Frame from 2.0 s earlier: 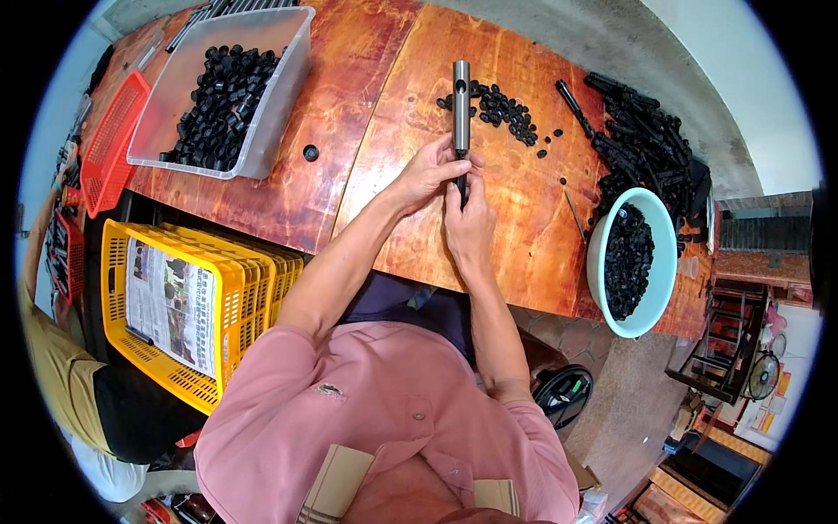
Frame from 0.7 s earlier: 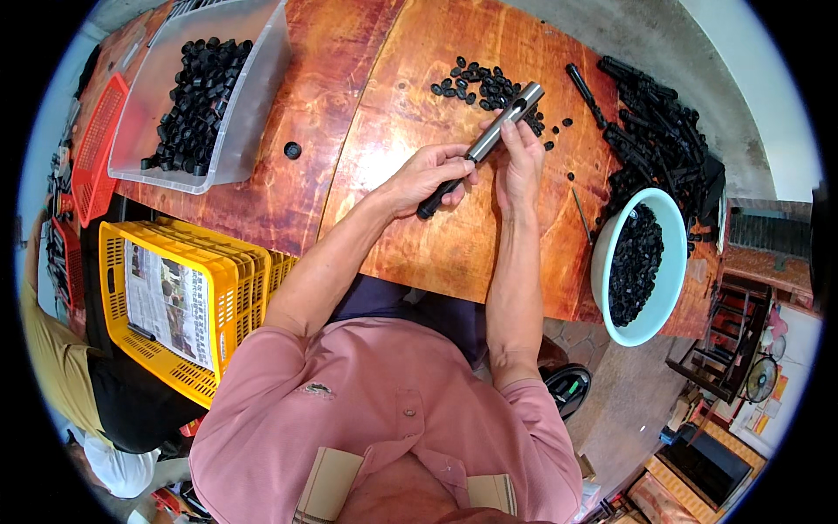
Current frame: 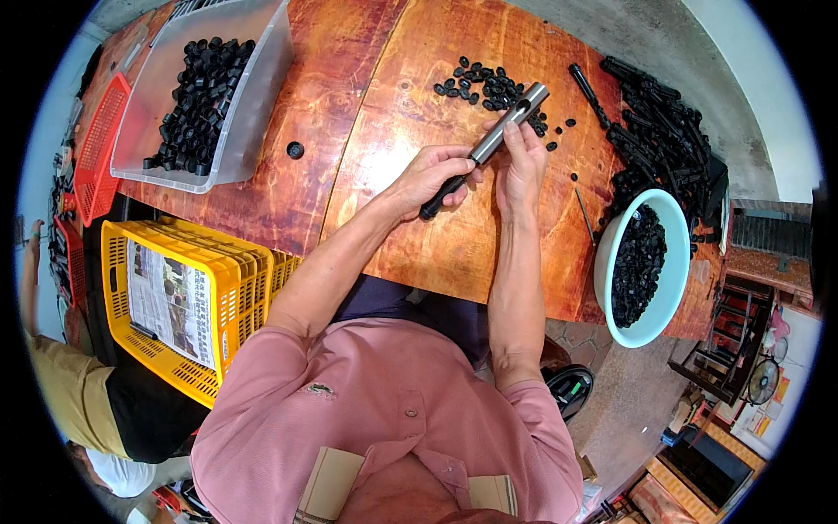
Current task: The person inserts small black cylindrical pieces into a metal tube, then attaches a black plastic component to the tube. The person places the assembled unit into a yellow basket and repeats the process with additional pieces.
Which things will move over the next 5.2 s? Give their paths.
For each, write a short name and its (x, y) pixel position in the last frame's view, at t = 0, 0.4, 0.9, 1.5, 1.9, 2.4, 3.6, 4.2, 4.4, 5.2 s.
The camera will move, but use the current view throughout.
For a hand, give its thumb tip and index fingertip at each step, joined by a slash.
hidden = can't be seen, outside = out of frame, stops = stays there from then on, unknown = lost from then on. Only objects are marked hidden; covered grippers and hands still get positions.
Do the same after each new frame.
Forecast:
silver metal tube with oval hole: (509, 123) (501, 125) (424, 58) (371, 69) (409, 99) (418, 108) (410, 94) (412, 95) (412, 96) (446, 118)
long black plastic insert: (446, 190) (443, 197) (452, 136) (428, 146) (444, 163) (447, 169) (439, 144) (439, 145) (440, 145) (466, 170)
left hand: (469, 162)/(481, 167) (467, 158)/(476, 170) (437, 101)/(443, 100) (332, 35)/(374, 46) (366, 62)/(403, 78) (383, 72)/(422, 86) (404, 64)/(404, 69) (408, 67)/(407, 74) (411, 67)/(409, 75) (433, 85)/(450, 91)
right hand: (510, 121)/(502, 116) (500, 125)/(491, 119) (439, 147)/(439, 133) (479, 161)/(480, 124) (487, 160)/(492, 118) (485, 149)/(484, 116) (432, 145)/(438, 137) (431, 144)/(441, 144) (432, 145)/(442, 145) (515, 135)/(491, 121)

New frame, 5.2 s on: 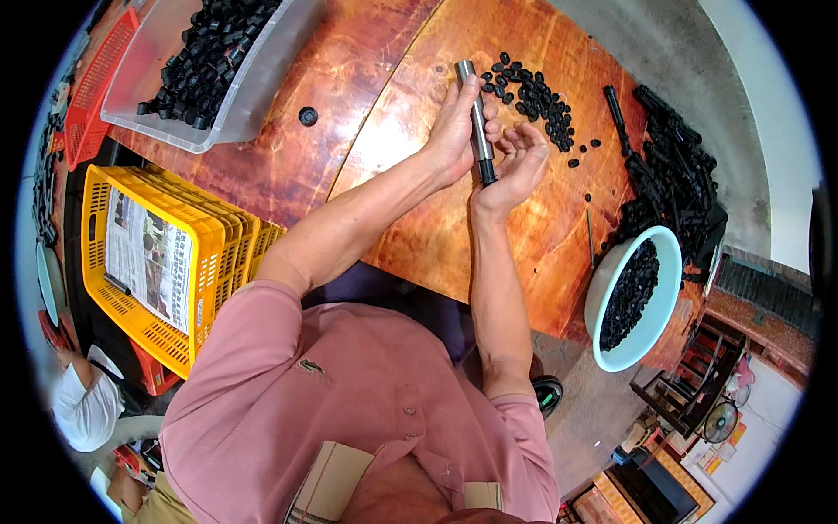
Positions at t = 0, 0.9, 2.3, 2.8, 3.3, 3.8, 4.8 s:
silver metal tube with oval hole: (477, 113) (488, 129) (518, 147) (527, 151) (536, 122) (497, 115) (442, 116)
round black plastic cap: (308, 117) (308, 117) (308, 117) (308, 117) (308, 117) (305, 113) (378, 112)
left hand: (471, 75)/(486, 85) (496, 101)/(503, 104) (524, 166)/(522, 148) (529, 169)/(513, 161) (483, 153)/(485, 123) (334, 122)/(329, 106) (376, 113)/(370, 85)
right hand: (546, 147)/(522, 126) (546, 150)/(524, 130) (497, 149)/(523, 129) (505, 147)/(527, 134) (541, 113)/(548, 101) (493, 106)/(492, 92) (440, 147)/(443, 105)

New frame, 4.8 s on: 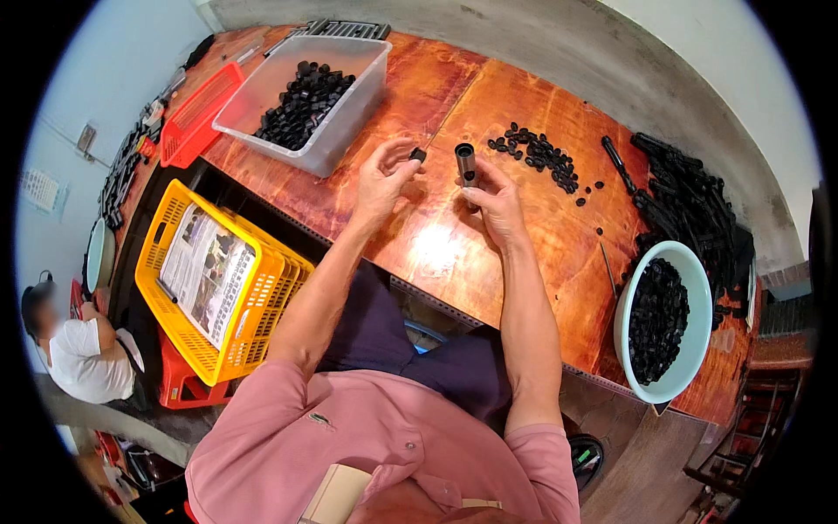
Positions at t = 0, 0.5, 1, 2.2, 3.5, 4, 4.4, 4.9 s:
silver metal tube with oval hole: (466, 166) (469, 172) (469, 170) (462, 176) (472, 168) (479, 175) (479, 183) (484, 171)
round black plastic cap: (418, 155) (447, 145) (438, 139) hidden hidden hidden hidden hidden
left hand: (418, 163)/(415, 145) (448, 158)/(447, 132) (436, 145)/(435, 121) (445, 133)/(467, 135) (460, 124)/(478, 136) (464, 131)/(493, 136) (468, 135)/(492, 141) (468, 129)/(484, 131)
right hand: (465, 189)/(467, 160) (466, 194)/(467, 165) (467, 193)/(468, 166) (459, 184)/(474, 169) (472, 180)/(485, 167) (476, 187)/(491, 177) (477, 185)/(489, 174) (486, 175)/(493, 171)

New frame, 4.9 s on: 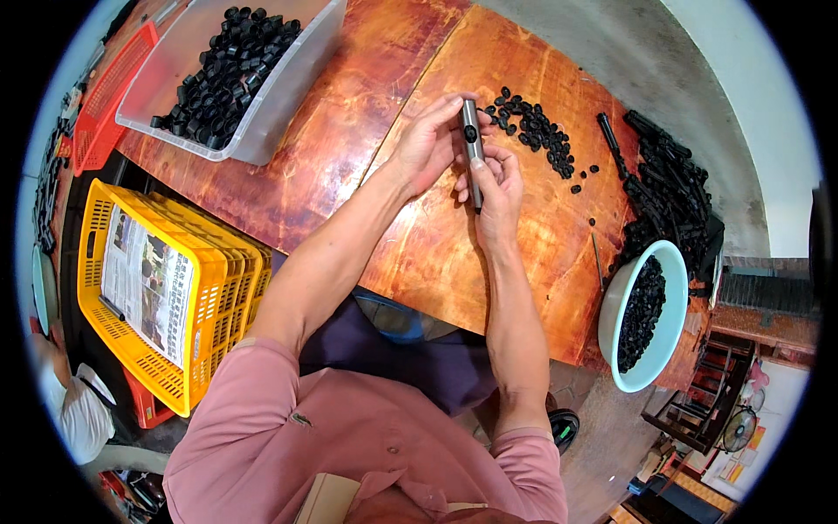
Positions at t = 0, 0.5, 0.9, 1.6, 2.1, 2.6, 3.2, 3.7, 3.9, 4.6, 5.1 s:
silver metal tube with oval hole: (473, 151) (454, 147) (457, 143) (447, 126) (451, 127) (449, 129) (446, 121) (447, 122) (448, 121) (457, 134) (446, 139)
left hand: (455, 97)/(475, 99) (448, 92)/(465, 100) (445, 87)/(468, 96) (433, 83)/(457, 86) (440, 86)/(462, 93) (441, 91)/(467, 98) (427, 82)/(447, 87) (430, 86)/(457, 87) (434, 88)/(458, 95) (446, 95)/(476, 92) (427, 85)/(444, 103)
right hand: (476, 157)/(481, 150) (461, 164)/(463, 151) (455, 169)/(461, 152) (449, 173)/(456, 155) (445, 177)/(456, 155) (460, 167)/(458, 153) (470, 162)/(463, 151) (444, 175)/(456, 154) (445, 174)/(456, 156) (463, 166)/(469, 152) (455, 175)/(473, 157)

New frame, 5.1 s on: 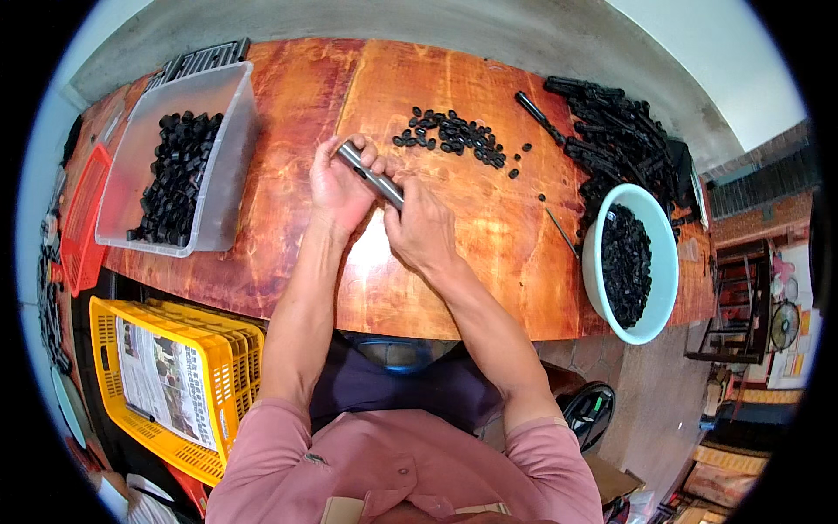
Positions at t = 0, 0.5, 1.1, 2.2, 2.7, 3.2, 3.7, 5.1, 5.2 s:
silver metal tube with oval hole: (372, 176) (370, 178) (396, 165) (374, 159) (381, 160) (384, 163) (400, 169) (397, 162) (395, 163)
thin metal pick tool: (562, 232) (562, 232) (562, 232) (562, 232) (562, 232) (562, 232) (562, 232) (558, 217) (552, 210)
left hand: (338, 135)/(358, 145) (353, 140)/(372, 140) (379, 138)/(397, 132) (358, 129)/(377, 122) (365, 135)/(387, 131) (374, 136)/(392, 142) (388, 143)/(410, 139) (384, 140)/(399, 136) (383, 140)/(397, 136)
right hand: (393, 204)/(402, 182) (384, 207)/(397, 187) (387, 199)/(393, 188) (438, 172)/(441, 162) (442, 185)/(448, 172) (442, 186)/(447, 174) (442, 187)/(448, 176) (565, 229)/(571, 222) (557, 221)/(565, 216)

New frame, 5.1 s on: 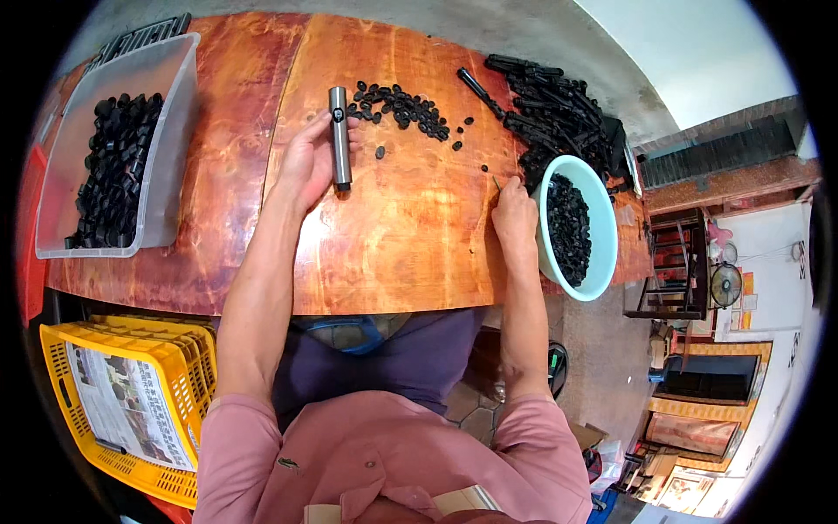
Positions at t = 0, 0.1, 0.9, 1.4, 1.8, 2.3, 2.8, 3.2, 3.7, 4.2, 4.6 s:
silver metal tube with oval hole: (340, 136) (339, 138) (364, 153) (365, 155) (362, 159) (359, 155) (344, 143) (342, 141) (359, 151) (368, 161) (369, 164)
thin metal pick tool: (499, 186) (494, 179) (405, 152) (397, 155) (407, 149) (465, 144) (490, 182) (508, 211) stops
left hand: (328, 114)/(343, 110) (327, 114)/(341, 110) (357, 126)/(373, 118) (359, 125)/(374, 121) (360, 127)/(375, 126) (350, 119)/(376, 121) (340, 113)/(360, 113) (333, 113)/(351, 115) (352, 126)/(368, 115) (366, 133)/(379, 123) (374, 133)/(384, 129)
right hand: (505, 197)/(511, 191) (498, 190)/(505, 185) (396, 152)/(399, 142) (393, 153)/(392, 146) (403, 145)/(395, 141) (457, 139)/(460, 134) (490, 179)/(503, 167) (386, 158)/(393, 144) (394, 151)/(397, 134) (387, 151)/(388, 135) (382, 153)/(387, 138)

